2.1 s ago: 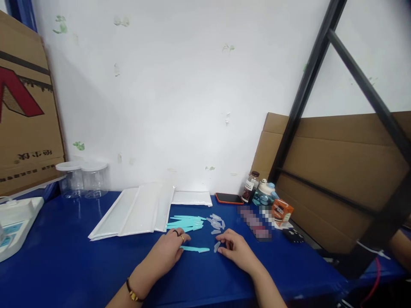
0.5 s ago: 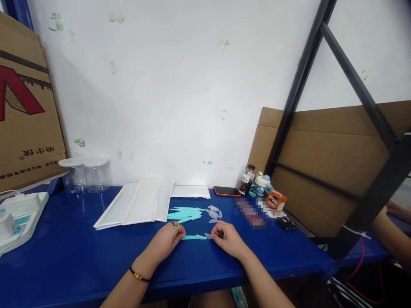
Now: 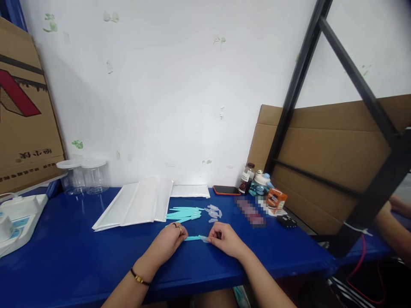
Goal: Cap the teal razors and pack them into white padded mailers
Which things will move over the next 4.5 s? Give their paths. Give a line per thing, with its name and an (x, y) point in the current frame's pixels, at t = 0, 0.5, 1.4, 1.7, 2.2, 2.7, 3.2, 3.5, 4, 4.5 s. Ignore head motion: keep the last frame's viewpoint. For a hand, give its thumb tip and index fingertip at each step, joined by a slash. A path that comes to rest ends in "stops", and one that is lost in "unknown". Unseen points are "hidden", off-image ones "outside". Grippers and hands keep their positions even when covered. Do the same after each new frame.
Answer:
teal razor: hidden hidden hidden hidden (189, 218) (187, 224) (193, 226) (195, 228) (189, 231) (189, 231)
clear razor cap: hidden hidden hidden hidden (208, 221) (205, 222) (202, 224) (204, 228) stops
clear razor cap: hidden hidden hidden hidden hidden hidden hidden hidden (209, 215) (203, 221)
left hand: (186, 236)/(187, 242) (180, 233)/(180, 240) (184, 237)/(186, 243) (184, 233)/(186, 234) (180, 224)/(180, 225) (181, 227)/(180, 228) (186, 229)/(186, 230) (189, 227)/(189, 226) (183, 221)/(185, 220) (186, 221)/(186, 227)
right hand: (209, 240)/(210, 242) (214, 236)/(215, 239) (208, 239)/(210, 241) (213, 230)/(210, 232) (213, 222)/(210, 224) (211, 224)/(207, 225) (207, 226)/(203, 227) (209, 223)/(205, 223) (214, 218)/(212, 219) (210, 224)/(208, 225)

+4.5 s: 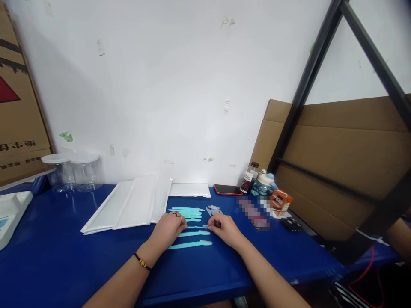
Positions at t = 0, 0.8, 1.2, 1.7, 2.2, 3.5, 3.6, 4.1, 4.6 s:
clear razor cap: hidden (215, 215) (207, 224) (204, 225) stops
clear razor cap: hidden hidden hidden (213, 212) (220, 217) (200, 221) stops
left hand: (185, 224)/(185, 230) (179, 221)/(179, 221) (180, 224)/(180, 225) (184, 223)/(185, 221) (180, 221)/(181, 222) (182, 223)/(182, 225) (184, 224)/(184, 226) (180, 217)/(181, 217) (180, 218)/(179, 221)
right hand: (211, 227)/(209, 228) (219, 217)/(218, 218) (212, 222)/(212, 226) (218, 214)/(215, 217) (222, 219)/(220, 219) (203, 222)/(200, 224) (203, 223)/(200, 225) (213, 211)/(205, 211) (211, 213)/(209, 215)

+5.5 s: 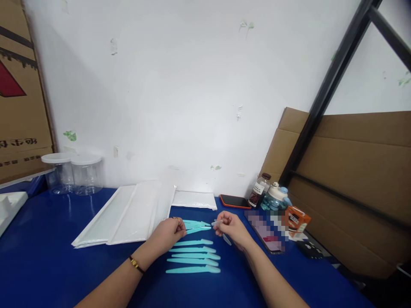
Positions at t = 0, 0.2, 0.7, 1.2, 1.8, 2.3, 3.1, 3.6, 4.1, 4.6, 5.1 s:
teal razor: (195, 229) (194, 230) (195, 239) stops
teal razor: hidden hidden (192, 227) (195, 233) (193, 234) (198, 237) stops
teal razor: hidden hidden hidden hidden hidden hidden (193, 223) (197, 214) (200, 220) (199, 233) (196, 235)
clear razor cap: (214, 224) (212, 226) (211, 240) stops
clear razor cap: hidden hidden (221, 223) (215, 232) (210, 233) (209, 237) (212, 238) stops
clear razor cap: hidden hidden hidden hidden hidden hidden (214, 222) (217, 213) (213, 217) (209, 233) (210, 235)
left hand: (185, 232)/(183, 235) (186, 232)/(184, 234) (184, 231)/(185, 226) (185, 227)/(182, 236) (184, 229)/(182, 238) (189, 232)/(188, 238) (183, 221)/(181, 228) (189, 217)/(187, 226) (192, 221)/(188, 234) (196, 235)/(193, 239) (184, 227)/(183, 229)
right hand: (216, 226)/(218, 224) (214, 225)/(216, 226) (224, 229)/(227, 232) (221, 235)/(219, 235) (217, 235)/(215, 236) (216, 234)/(213, 235) (218, 221)/(214, 223) (222, 215)/(219, 214) (220, 218)/(215, 217) (226, 219)/(222, 219) (225, 228)/(223, 229)

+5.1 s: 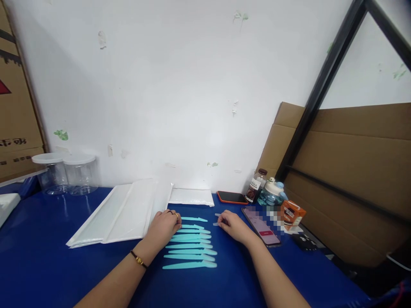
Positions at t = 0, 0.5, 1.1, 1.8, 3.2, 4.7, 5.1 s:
clear razor cap: (216, 224) (210, 220) (207, 227) (204, 227) (204, 227) hidden hidden
clear razor cap: (217, 215) hidden hidden (213, 221) (207, 223) hidden hidden
bunch of capped teal razors: hidden hidden hidden hidden hidden (203, 233) (207, 211)
left hand: (180, 224)/(180, 226) (181, 222)/(180, 226) (187, 227)/(186, 227) (178, 220)/(178, 225) (178, 220)/(178, 225) (193, 248)/(196, 236) (203, 229)/(202, 220)
right hand: (221, 224)/(219, 225) (212, 222)/(214, 221) (212, 222)/(211, 220) (216, 222)/(214, 220) (212, 225)/(212, 221) (221, 215)/(219, 210) (223, 216)/(216, 204)

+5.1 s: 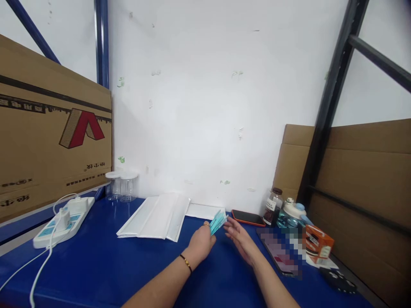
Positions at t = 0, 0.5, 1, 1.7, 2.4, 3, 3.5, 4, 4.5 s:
bunch of capped teal razors: (217, 223) (246, 227) (246, 228) (220, 192) (243, 180) hidden hidden hidden hidden
white padded mailer: (161, 216) (161, 215) (171, 218) (193, 225) (205, 218) (200, 209) (197, 208) (201, 207) (200, 198)
left hand: (212, 239)/(213, 231) (190, 222)/(176, 201) unknown
right hand: (229, 227)/(226, 218) (235, 220)/(235, 220) (236, 219)/(235, 220) (213, 202)/(217, 201) (240, 170)/(232, 177) (209, 185)/(210, 176) (211, 193)/(209, 180) (230, 185)/(230, 187) (224, 196)/(225, 199)

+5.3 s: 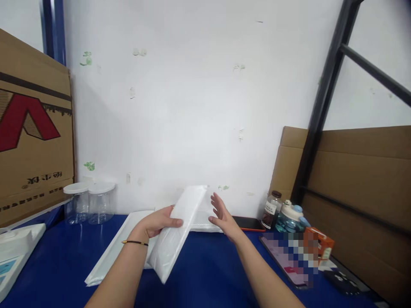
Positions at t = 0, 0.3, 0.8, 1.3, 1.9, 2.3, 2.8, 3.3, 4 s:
white padded mailer: (179, 229) (199, 250) (220, 218) (229, 216) (185, 247) (174, 240) (172, 229) (170, 231) (150, 215)
bunch of teal razors: hidden hidden hidden (235, 246) (225, 254) (218, 262) (209, 272) stops
left hand: (183, 224)/(189, 211) (187, 221)/(216, 244) (206, 204)/(205, 200) (222, 196)/(219, 196) (158, 239)/(154, 243) (152, 227)/(150, 223) (142, 223)/(139, 222) (139, 226)/(135, 226) (115, 228)/(114, 228)
right hand: (211, 218)/(214, 196) (233, 212)/(227, 212) (240, 226)/(232, 222) (235, 227)/(231, 233) (234, 233)/(237, 247) (231, 237)/(232, 246) (221, 242)/(220, 250) (207, 254)/(205, 250) (217, 254)/(214, 251)

